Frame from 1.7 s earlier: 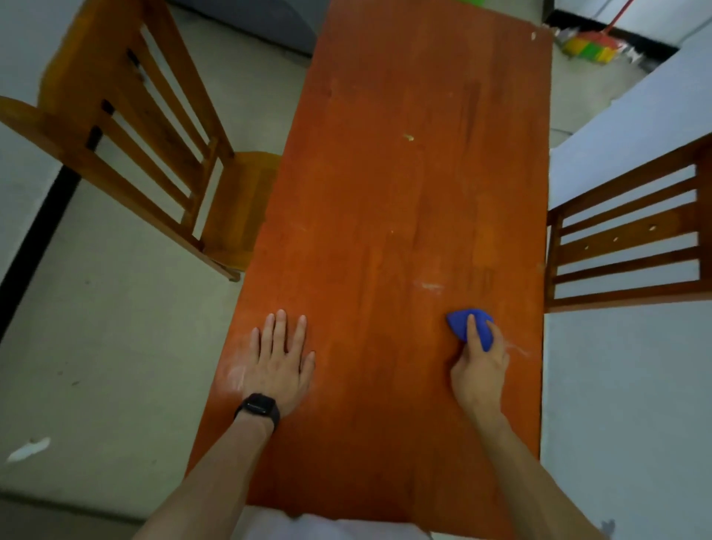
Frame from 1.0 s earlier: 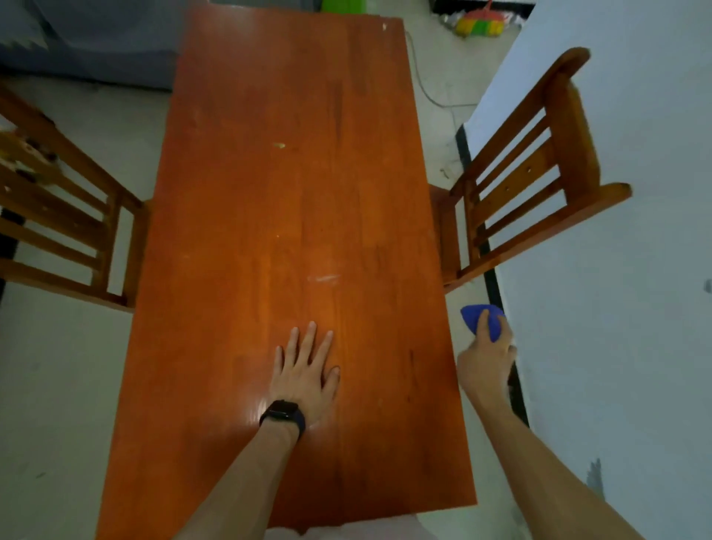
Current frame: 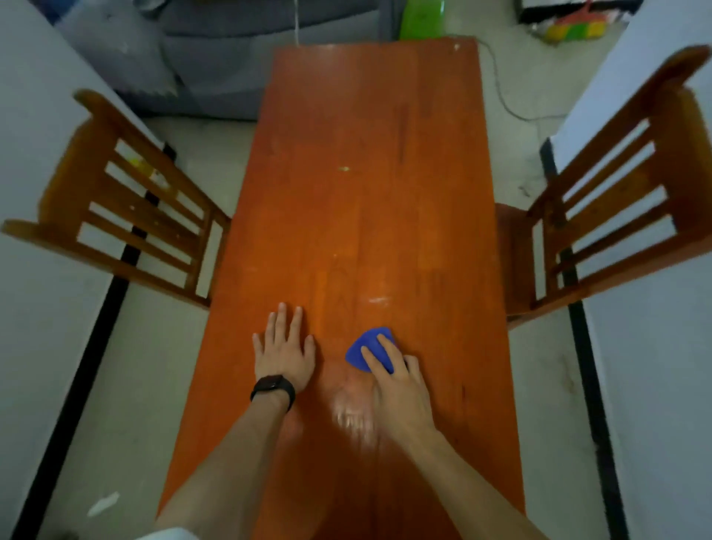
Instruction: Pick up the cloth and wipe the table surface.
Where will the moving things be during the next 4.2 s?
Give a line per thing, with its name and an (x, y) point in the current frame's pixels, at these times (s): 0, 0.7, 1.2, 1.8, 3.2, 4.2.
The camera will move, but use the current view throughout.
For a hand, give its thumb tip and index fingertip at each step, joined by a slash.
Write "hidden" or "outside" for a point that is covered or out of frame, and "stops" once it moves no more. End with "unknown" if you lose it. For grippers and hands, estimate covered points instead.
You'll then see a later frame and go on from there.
blue cloth: (370, 350) (484, 293) (378, 292) (441, 364) (306, 230) (205, 328)
left hand: (309, 335)/(296, 307) (273, 320)/(260, 297) (333, 321)/(327, 293) (419, 363)/(410, 326) (220, 338)/(198, 321) (156, 451)/(157, 440)
right hand: (379, 391)/(370, 350) (473, 319)/(492, 290) (387, 327)/(377, 289) (421, 414)/(430, 366) (309, 250)/(315, 224) (225, 346)/(209, 320)

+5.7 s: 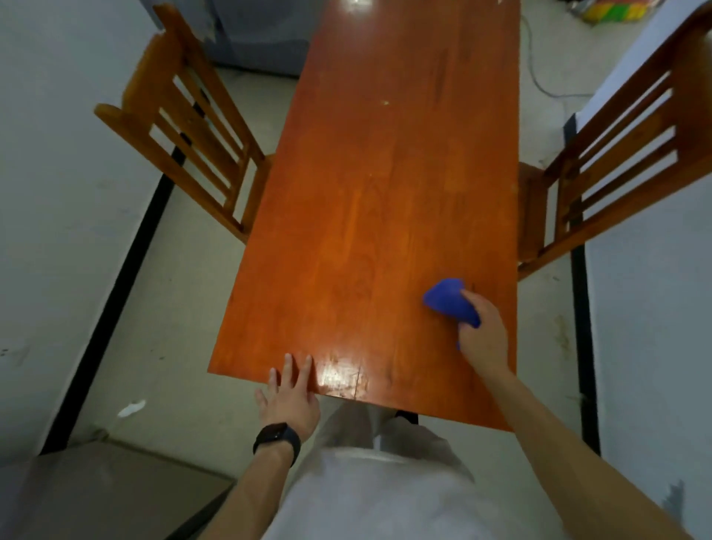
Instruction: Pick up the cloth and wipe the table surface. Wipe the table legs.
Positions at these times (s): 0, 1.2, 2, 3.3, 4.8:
blue cloth: (451, 301) (241, 367) (291, 509) outside (496, 491)
left hand: (311, 388)/(306, 352) (183, 404)/(203, 361) (251, 506)/(275, 471) outside (436, 446)/(436, 430)
right hand: (464, 328)/(463, 295) (255, 398)/(240, 367) (299, 511)/(305, 473) outside/(338, 525) (489, 492)/(508, 471)

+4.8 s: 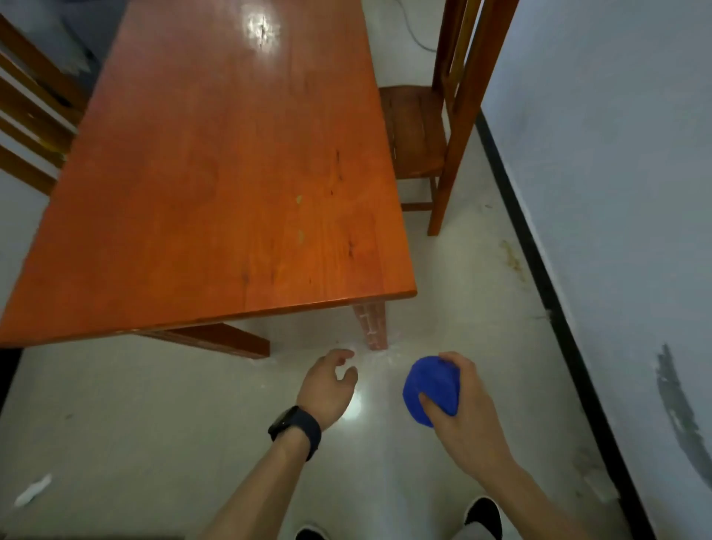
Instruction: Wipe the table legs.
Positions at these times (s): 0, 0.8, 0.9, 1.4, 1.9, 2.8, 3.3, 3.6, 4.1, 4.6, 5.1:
blue cloth: (431, 389) (371, 336) (375, 348) (376, 319) (418, 294) (396, 314) (394, 316) (394, 335) (376, 344) (390, 347) (394, 312)
left hand: (352, 366)/(353, 350) (353, 319)/(355, 304) (355, 327)/(356, 312) (348, 343)/(359, 320) (377, 319)/(349, 300) (373, 331)/(347, 304) (369, 333)/(355, 315) (355, 327)/(352, 312) (349, 330)/(355, 315) (370, 332)/(356, 311) (372, 328)/(352, 310)
right hand: (424, 395)/(438, 357) (370, 346)/(365, 334) (374, 356)/(367, 340) (372, 325)/(373, 315) (413, 296)/(431, 281) (390, 323)/(390, 309) (388, 325)/(391, 312) (387, 341)/(394, 328) (371, 356)/(371, 341) (390, 351)/(386, 341) (391, 325)/(391, 311)

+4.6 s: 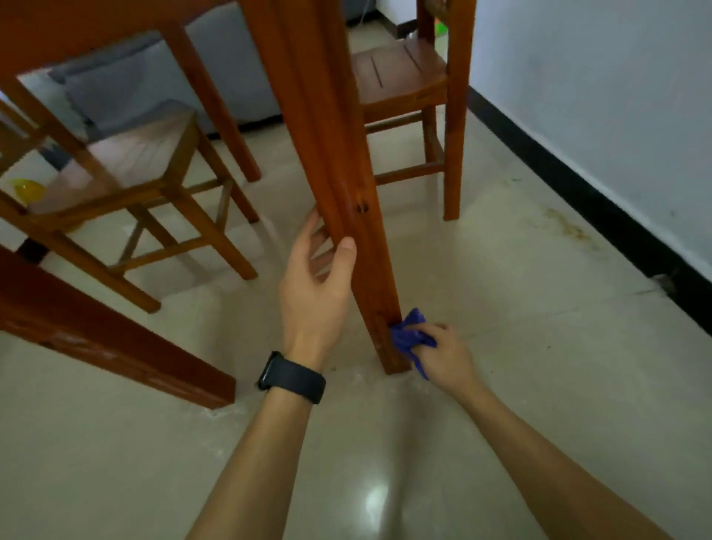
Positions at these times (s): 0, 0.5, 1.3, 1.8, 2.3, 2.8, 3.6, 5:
blue cloth: (412, 337) (405, 244) (410, 291) (417, 317) (433, 380) (429, 367) (419, 333) (407, 383)
left hand: (349, 233)/(317, 200) (355, 234)/(311, 203) (356, 237)/(331, 209) (359, 236)/(322, 208) (380, 275)/(328, 231) (372, 292)/(332, 240) (357, 294)/(325, 247) (339, 308)/(343, 264)
right hand: (412, 345)/(403, 329) (401, 266)/(398, 246) (416, 299)/(400, 288) (414, 332)/(407, 317) (441, 392)/(429, 388) (429, 383)/(427, 370) (401, 355)/(407, 327) (415, 391)/(411, 386)

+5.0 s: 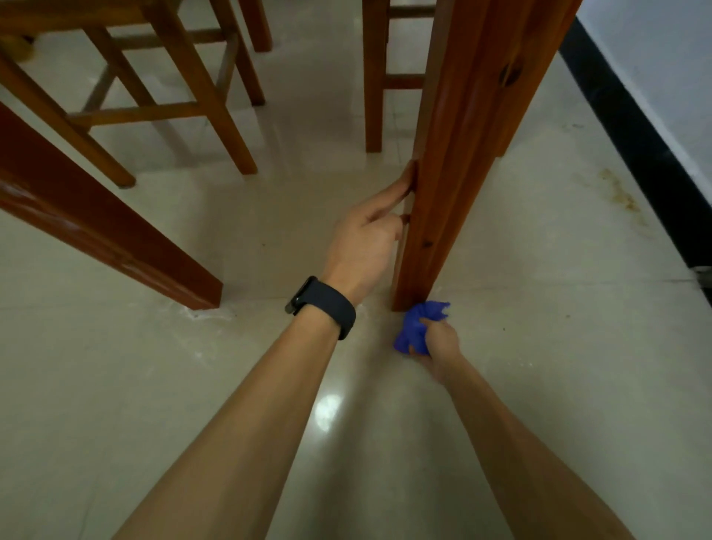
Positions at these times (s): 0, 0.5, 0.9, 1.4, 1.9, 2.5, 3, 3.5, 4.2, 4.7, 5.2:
blue cloth: (419, 326) (408, 346) (390, 319) (370, 258) outside (348, 107) (331, 222) (361, 280) (376, 271) (410, 328) (428, 333)
left hand: (393, 229)/(411, 171) (399, 231)/(415, 170) (404, 252)/(399, 231) (377, 253)/(366, 220) outside (358, 98)/(342, 58) (325, 217)/(319, 208) (347, 268)/(351, 267) (379, 272)/(370, 261) (408, 320)/(408, 324) (406, 309)/(388, 287)
right hand: (426, 335)/(425, 330) (409, 353)/(409, 343) (386, 324)/(388, 299) (381, 244)/(373, 230) outside (451, 172)/(515, 62) (419, 210)/(498, 137) (402, 238)/(471, 182) (405, 234)/(472, 188) (433, 307)/(454, 300) (441, 325)/(445, 321)

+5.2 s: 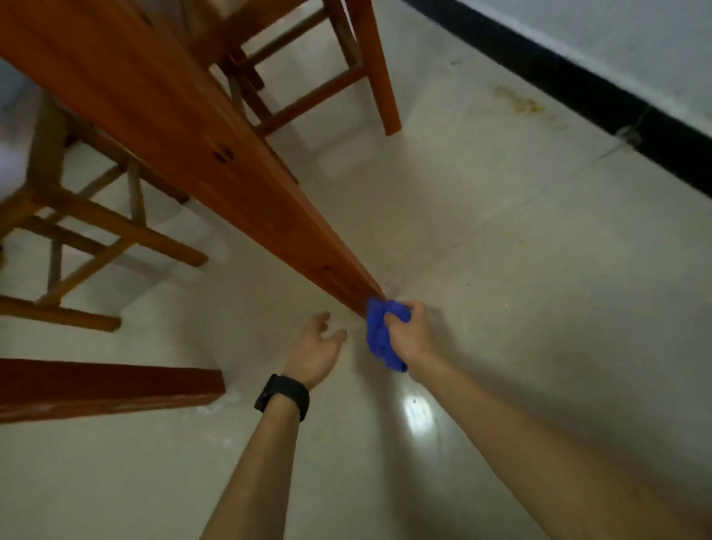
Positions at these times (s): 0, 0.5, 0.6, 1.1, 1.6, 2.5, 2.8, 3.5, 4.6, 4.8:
blue cloth: (385, 331) (377, 288) (370, 271) (370, 324) (355, 334) (258, 385) (108, 432) outside outside outside
left hand: (346, 325)/(330, 310) (302, 256)/(299, 245) (300, 254)/(303, 246) (300, 263)/(308, 252) (303, 271)/(304, 251) (137, 426)/(121, 407) outside outside outside outside
right hand: (392, 318)/(395, 313) (375, 266)/(364, 268) (372, 256)/(360, 251) (370, 313)/(367, 291) (360, 323)/(355, 321) (233, 371)/(232, 355) (80, 429)/(45, 414) outside (29, 410)/outside outside

